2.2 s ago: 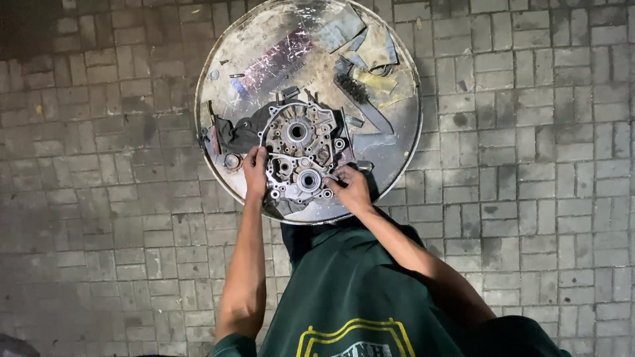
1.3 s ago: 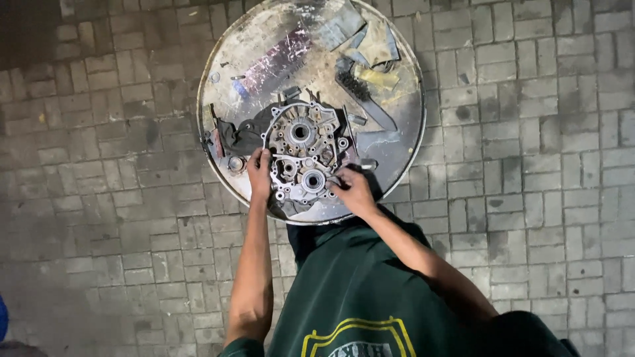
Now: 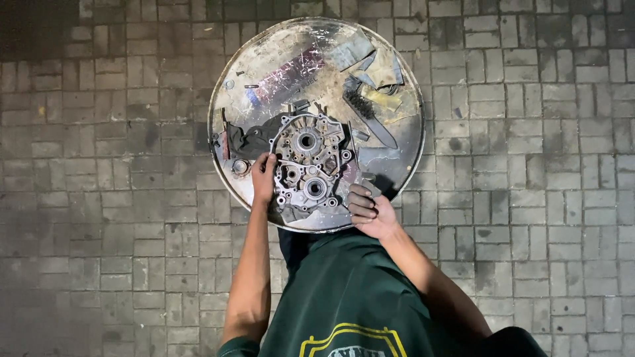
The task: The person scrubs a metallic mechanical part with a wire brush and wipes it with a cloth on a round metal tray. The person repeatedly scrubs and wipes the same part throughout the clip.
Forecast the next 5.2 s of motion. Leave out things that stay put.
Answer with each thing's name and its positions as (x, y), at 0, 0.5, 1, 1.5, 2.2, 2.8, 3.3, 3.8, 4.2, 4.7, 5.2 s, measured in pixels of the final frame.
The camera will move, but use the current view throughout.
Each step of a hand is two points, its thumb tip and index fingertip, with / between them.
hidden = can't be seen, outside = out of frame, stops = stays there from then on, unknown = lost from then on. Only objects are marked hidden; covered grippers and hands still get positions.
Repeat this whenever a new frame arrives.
small gray abrasive piece: (352, 190) (345, 199) (337, 190) stops
right hand: (367, 183)/(369, 193) (340, 202)/(341, 193) (331, 194)/(336, 189) (330, 193)/(336, 190) (330, 192)/(335, 191) (334, 188)/(338, 186) (332, 193)/(336, 189) (329, 191)/(332, 196) (329, 189)/(333, 191) (328, 190)/(330, 193) (327, 190)/(328, 195)

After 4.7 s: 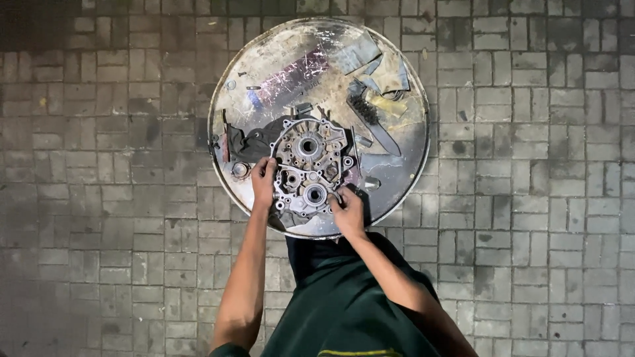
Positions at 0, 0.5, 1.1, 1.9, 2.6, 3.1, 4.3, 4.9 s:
right hand: (330, 196)/(332, 200) (329, 197)/(331, 202) (333, 195)/(333, 202) (331, 196)/(337, 203) (336, 194)/(337, 188) (330, 189)/(337, 196) (330, 193)/(335, 201) (334, 190)/(333, 196)

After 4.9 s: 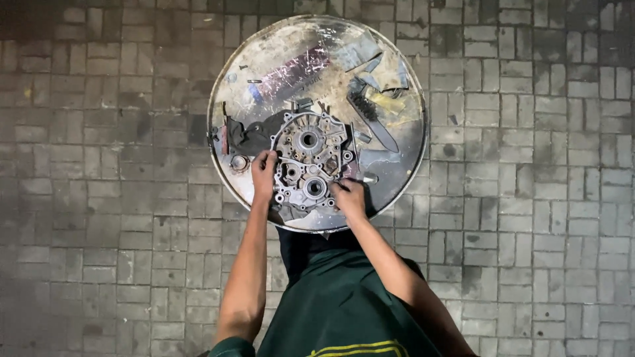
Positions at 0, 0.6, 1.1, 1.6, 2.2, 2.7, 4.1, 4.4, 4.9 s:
right hand: (332, 184)/(331, 190) (341, 187)/(344, 183) (335, 188)/(335, 187) (332, 187)/(325, 185) (332, 186)/(328, 185) (334, 185)/(330, 184) (346, 192)/(335, 190) (341, 194)/(342, 190) (328, 186)/(331, 184)

